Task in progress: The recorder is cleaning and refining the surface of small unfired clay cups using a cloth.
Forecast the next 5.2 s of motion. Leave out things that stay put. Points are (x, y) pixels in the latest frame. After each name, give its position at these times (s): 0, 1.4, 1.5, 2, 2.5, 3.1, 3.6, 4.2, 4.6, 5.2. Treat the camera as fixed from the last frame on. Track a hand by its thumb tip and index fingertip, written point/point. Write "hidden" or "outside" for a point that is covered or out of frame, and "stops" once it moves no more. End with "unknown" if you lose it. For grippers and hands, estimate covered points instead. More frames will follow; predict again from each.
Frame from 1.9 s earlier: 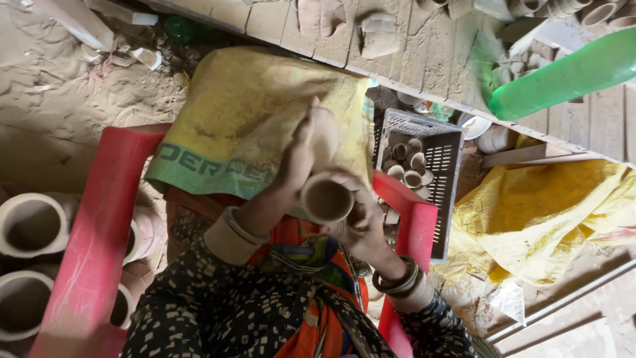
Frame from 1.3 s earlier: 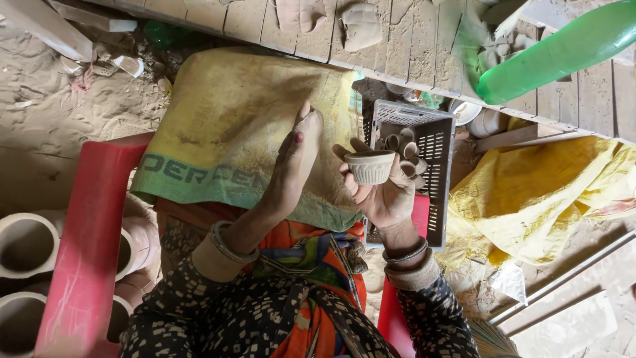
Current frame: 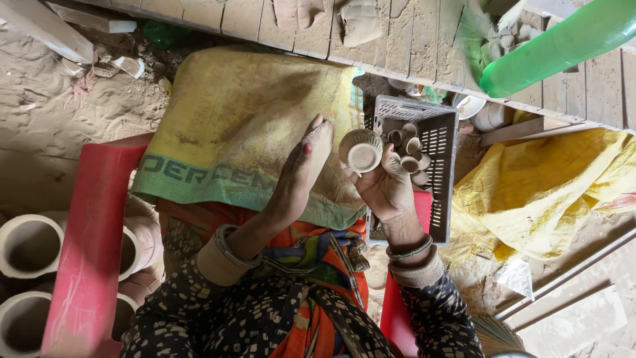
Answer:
small ribbed clay cup: (361, 152) (347, 159) (347, 158) (362, 147) (354, 158) (365, 145) (372, 144) (372, 147) (367, 145) (352, 154)
dusty sanding cloth: (320, 147) (325, 139) (324, 139) (329, 149) (330, 146) (322, 151) (330, 157) (330, 155) (327, 153) (305, 135)
left hand: (304, 145)/(319, 120) (310, 146)/(326, 117) (311, 148)/(325, 116) (323, 156)/(330, 124) (319, 154)/(329, 121) (351, 197)/(355, 151) (363, 196)/(365, 159) (363, 184)/(361, 148) (361, 179)/(359, 149) (318, 156)/(316, 116)
right hand: (394, 147)/(376, 138) (346, 184)/(350, 160) (348, 183)/(351, 158) (386, 156)/(373, 142) (348, 185)/(354, 151) (373, 164)/(373, 157) (382, 161)/(380, 158) (378, 164)/(382, 172) (376, 162)/(380, 170) (377, 165)/(365, 149)

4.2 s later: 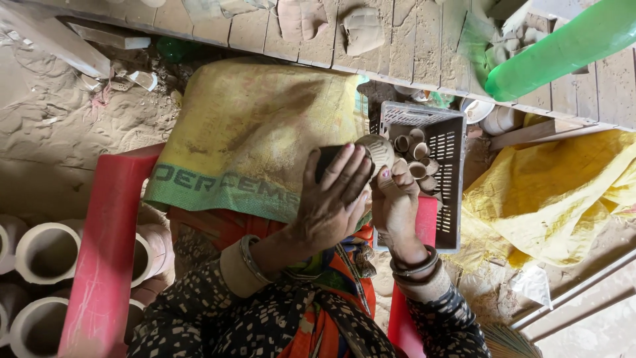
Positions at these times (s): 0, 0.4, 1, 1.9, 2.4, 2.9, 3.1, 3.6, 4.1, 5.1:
small ribbed clay cup: (376, 154) (372, 153) (356, 161) (351, 167) (349, 170) (361, 176) (365, 178) (353, 178) (347, 170) (350, 179)
dusty sanding cloth: (334, 162) (331, 160) (309, 144) (340, 154) (331, 149) (322, 153) (324, 158) (320, 152) (321, 181) (336, 141)
left hand: (367, 190)/(364, 155) (365, 186)/(363, 156) (322, 163)/(320, 125) (371, 180)/(374, 141) (322, 133)/(344, 108) (355, 184)/(363, 146) (361, 189)/(365, 154) (347, 177)/(352, 147) (330, 153)/(347, 151) (356, 146)/(364, 109)
right hand: (382, 171)/(387, 179) (380, 169)/(384, 177) (381, 172)/(369, 156) (360, 188)/(357, 176) (352, 197)/(351, 179) (356, 193)/(355, 177) (361, 188)/(358, 178) (354, 192)/(354, 179) (351, 196)/(350, 179) (358, 191)/(358, 188)

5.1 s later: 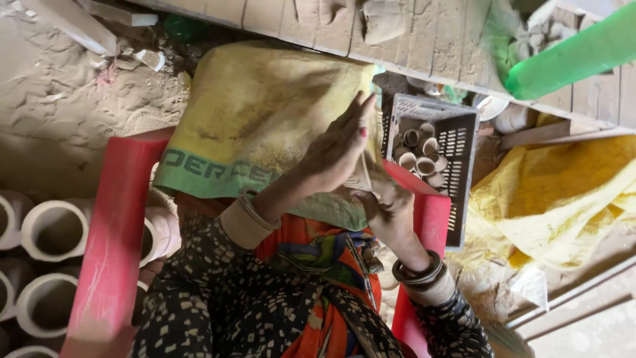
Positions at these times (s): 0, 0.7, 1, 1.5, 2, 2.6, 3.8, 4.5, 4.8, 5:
small ribbed clay cup: (360, 173) (368, 161) (367, 169) (362, 176) (356, 184) (359, 185) hidden (360, 175) (387, 160) (397, 159)
dusty sanding cloth: (348, 134) (353, 135) (352, 144) (349, 160) (366, 152) hidden (340, 161) (327, 142) (320, 141) (320, 140)
left hand: (369, 140)/(378, 102) (349, 129)/(371, 105) (359, 152)/(383, 118) (384, 180)/(391, 137) (370, 165)/(384, 132) (362, 171)/(380, 145) (368, 180)/(373, 139) (322, 138)/(339, 120) (309, 138)/(323, 111) (306, 139)/(319, 115)
right hand: (367, 186)/(367, 183) (363, 187)/(368, 168) (362, 188)/(363, 175) (362, 195)/(365, 184) (362, 198)/(359, 189) (359, 201)/(361, 191) (363, 196)/(363, 184) (362, 199)/(363, 186) (408, 174)/(400, 150) (419, 161)/(403, 143)

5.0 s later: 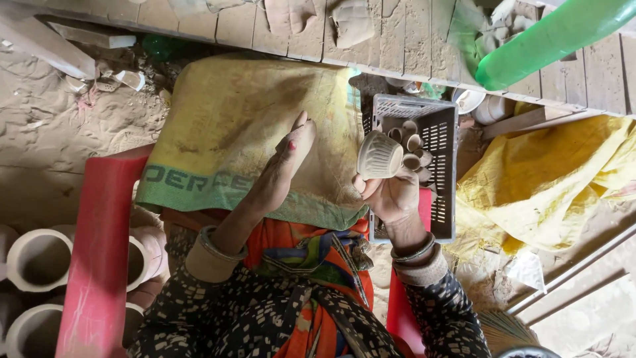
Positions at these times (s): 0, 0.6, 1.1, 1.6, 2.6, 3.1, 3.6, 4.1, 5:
small ribbed clay cup: (380, 156) (368, 153) (353, 156) (342, 163) (366, 174) (408, 173) (389, 172) (378, 171) (379, 180)
dusty sanding cloth: (302, 142) (323, 154) (323, 166) (325, 134) (310, 153) (305, 154) (325, 148) (353, 187) (351, 163)
left hand: (287, 142)/(300, 118) (305, 170)/(324, 130) (344, 186)/(332, 135) (328, 140)/(320, 102) (281, 131)/(291, 100) (282, 141)/(305, 111) (317, 167)/(321, 144) (374, 196)/(389, 183) (357, 188)/(373, 181)
right hand: (401, 156)/(385, 140) (394, 160)/(392, 162) (351, 180)/(351, 171) (341, 184)/(343, 185) (402, 159)/(374, 149) (430, 136)/(389, 156) (418, 139)/(375, 148) (396, 154)/(369, 148) (394, 162)/(382, 155)

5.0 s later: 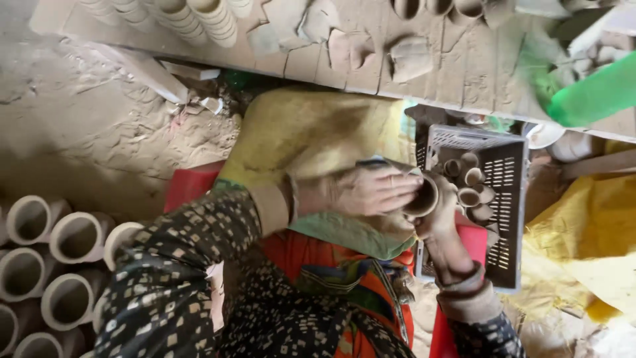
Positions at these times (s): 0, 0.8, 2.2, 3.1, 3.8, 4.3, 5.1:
small ribbed clay cup: (419, 196) (446, 192) (412, 212) (407, 192) (456, 188) (483, 145) (376, 176)
dusty sanding cloth: (390, 177) (420, 199) (385, 190) (384, 196) (349, 147) (339, 140) (347, 161)
left hand: (395, 202)/(411, 195) (429, 203)/(436, 193) (384, 217)/(407, 213) (400, 205)/(413, 191) (341, 150)/(352, 121) (325, 140)/(326, 113) (336, 150)/(351, 133)
right hand: (436, 178)/(423, 171) (435, 187)/(447, 171) (419, 192)/(415, 182) (421, 174)/(409, 171) (492, 170)/(431, 174) (462, 158)/(491, 124) (376, 190)/(382, 166)

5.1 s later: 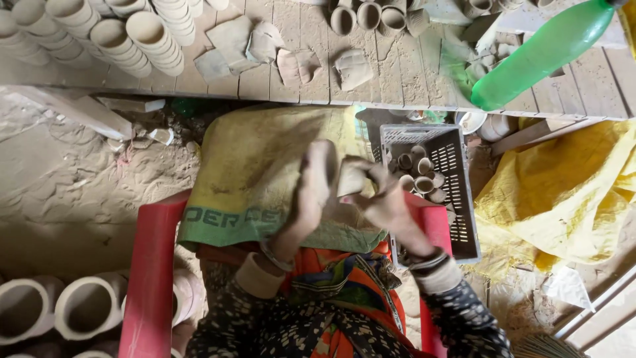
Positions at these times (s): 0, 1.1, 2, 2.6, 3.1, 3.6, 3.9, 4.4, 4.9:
small ribbed clay cup: (351, 179) (388, 176) (372, 190) (382, 192) (373, 193) (357, 192) (363, 163) (363, 179) (368, 173)
dusty sanding cloth: (322, 169) (347, 167) (361, 160) (362, 174) (344, 164) (324, 159) (325, 164) (337, 165) (334, 167)
left hand: (309, 159)/(321, 141) (348, 183)/(349, 147) (387, 187)/(397, 157) (382, 196)/(393, 170) (357, 174)/(359, 140) (322, 139)/(322, 122) (312, 148)/(321, 127) (324, 162)/(341, 132) (321, 165)/(336, 133)
right hand: (353, 193)/(355, 169) (404, 148)/(366, 162) (366, 195)/(365, 169) (375, 196)/(368, 166) (372, 200)/(368, 179) (366, 175)/(350, 174) (376, 184)/(374, 146) (361, 201)/(370, 155) (359, 199)/(372, 157)

